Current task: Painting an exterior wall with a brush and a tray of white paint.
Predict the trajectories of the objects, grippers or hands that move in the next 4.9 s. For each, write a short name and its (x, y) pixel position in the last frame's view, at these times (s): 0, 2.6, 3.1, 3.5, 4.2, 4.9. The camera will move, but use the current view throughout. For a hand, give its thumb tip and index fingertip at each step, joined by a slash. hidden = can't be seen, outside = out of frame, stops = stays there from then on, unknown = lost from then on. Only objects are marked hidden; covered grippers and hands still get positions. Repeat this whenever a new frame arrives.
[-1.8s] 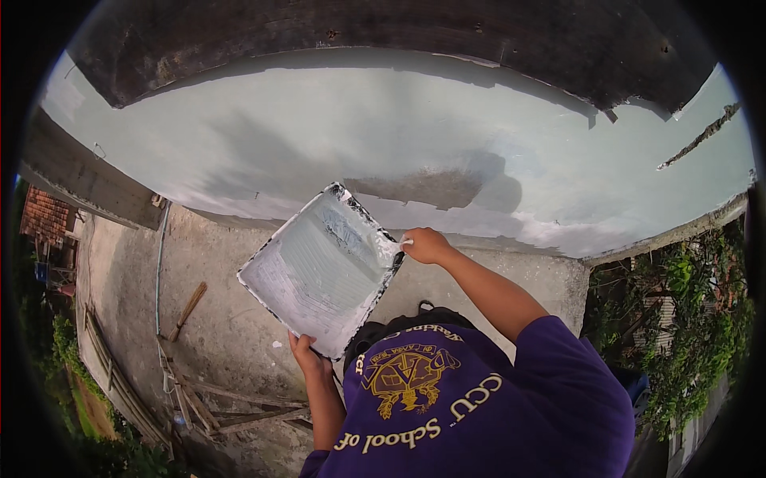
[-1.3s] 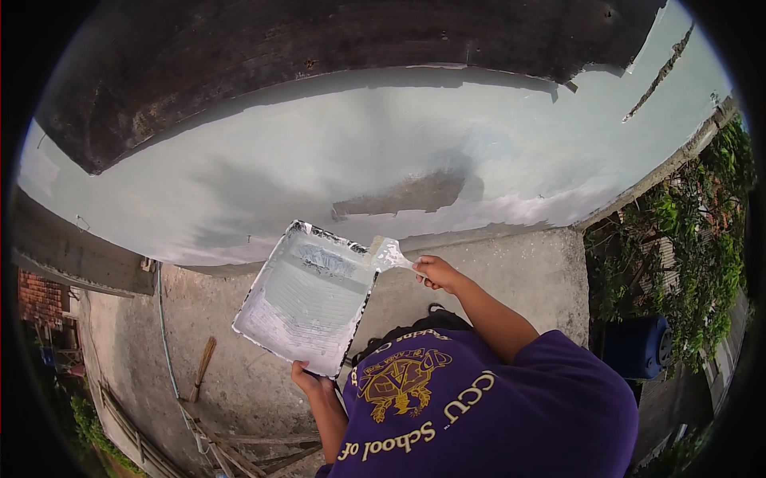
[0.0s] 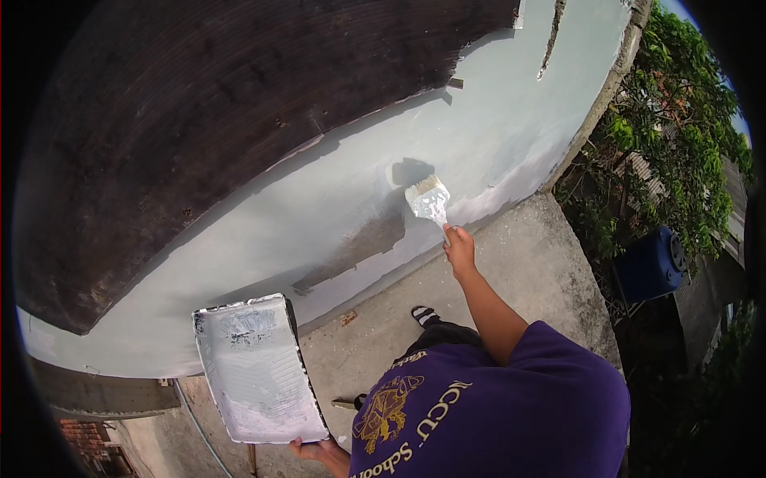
paint-covered rectangular tray: (257, 370) hidden hidden hidden (290, 373) (288, 394)
wide white paintbrush: (431, 204) (430, 201) (399, 179) (389, 222) (376, 165) (372, 191)
right hand: (445, 223)/(449, 237) (442, 218)/(441, 229) (418, 204)/(420, 221) (401, 243)/(404, 256) (394, 194)/(395, 214) (388, 211)/(389, 229)

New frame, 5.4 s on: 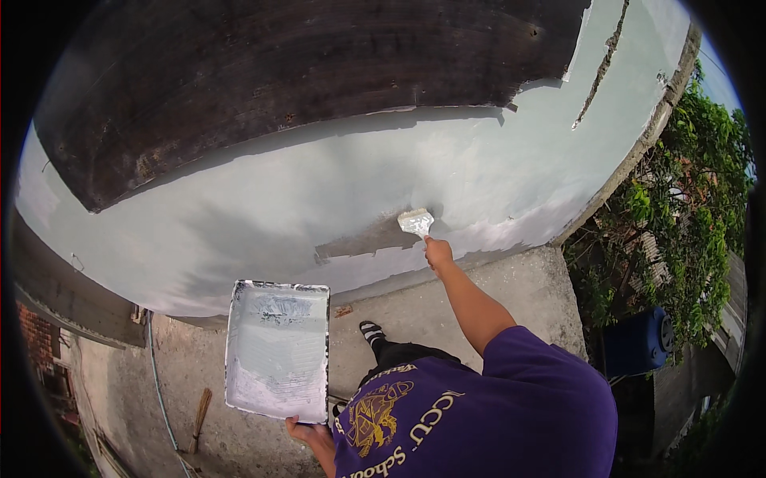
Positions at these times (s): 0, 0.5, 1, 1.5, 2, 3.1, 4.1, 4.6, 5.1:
paint-covered rectangular tray: (278, 350) (273, 347) (268, 344) (263, 358) (260, 367) (262, 363) (253, 351) (265, 361) (280, 351)
wide white paintbrush: (418, 225) (415, 152) (360, 243) (287, 294) (295, 319) (317, 319) (305, 305) (316, 274) (422, 238)
right hand: (426, 236)/(423, 250) (425, 182)/(421, 199) (380, 256)/(384, 268) (312, 288)/(311, 282) (318, 301)/(316, 299) (326, 286)/(319, 294) (312, 273)/(303, 279) (346, 269)/(345, 271) (433, 265)/(427, 270)

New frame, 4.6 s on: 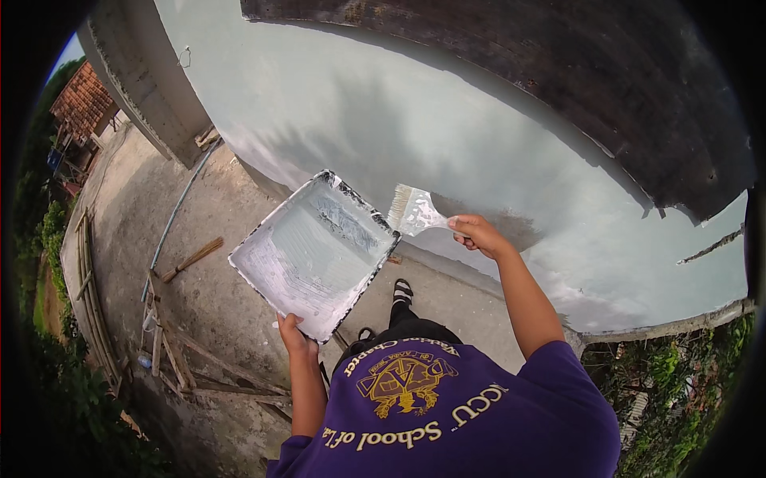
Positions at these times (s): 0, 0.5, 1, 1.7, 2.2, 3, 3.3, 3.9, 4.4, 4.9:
paint-covered rectangular tray: (315, 255) (332, 255) (330, 246) (322, 255) (321, 256) (321, 261) (320, 263) (318, 268) (321, 268) (309, 273)
wide white paintbrush: (421, 214) (521, 253) (533, 201) (498, 189) (482, 219) (509, 214) (520, 207) (511, 219) (530, 156) (483, 196)
left hand: (300, 319)/(290, 294) (299, 309)/(303, 288) (296, 302)/(301, 280) (294, 311)/(298, 289) (295, 313)/(299, 293) unknown
right hand: (452, 229)/(447, 230) (514, 280)/(506, 281) (529, 234)/(521, 237) (493, 211)/(482, 220) (479, 233)/(470, 239) (504, 234)/(493, 239) (520, 218)/(511, 224) (504, 235)/(495, 242) (520, 188)/(504, 195) (481, 204)/(468, 215)

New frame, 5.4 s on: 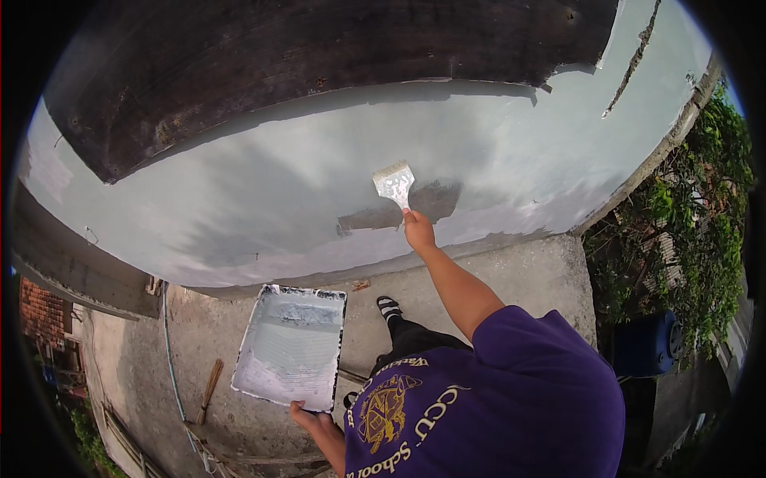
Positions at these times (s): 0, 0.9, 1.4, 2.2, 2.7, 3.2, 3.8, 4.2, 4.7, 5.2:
paint-covered rectangular tray: (290, 347) (293, 329) (290, 336) (282, 343) (269, 374) (287, 373) (257, 351) (234, 369) (171, 372) (123, 327)
wide white paintbrush: (396, 186) (455, 211) (511, 130) (517, 138) (423, 240) (312, 260) (263, 297) (218, 313) (160, 319) (128, 294)
left hand: (301, 401)/(295, 383) (294, 387)/(291, 367) (291, 389)/(289, 370) (287, 394)/(284, 374) (291, 424)/(280, 406) (334, 413)/(315, 408) (301, 380)/(284, 385) (278, 384)/(269, 389) (197, 393)/(194, 395) (131, 352)/(129, 351)
right hand: (406, 211)/(406, 222) (463, 222)/(458, 236) (518, 158)/(508, 172) (523, 165)/(514, 177) (430, 248)/(431, 262) (334, 259)/(341, 270) (275, 286)/(279, 280) (225, 299)/(224, 296) (164, 312)/(163, 309) (133, 288)/(134, 285)

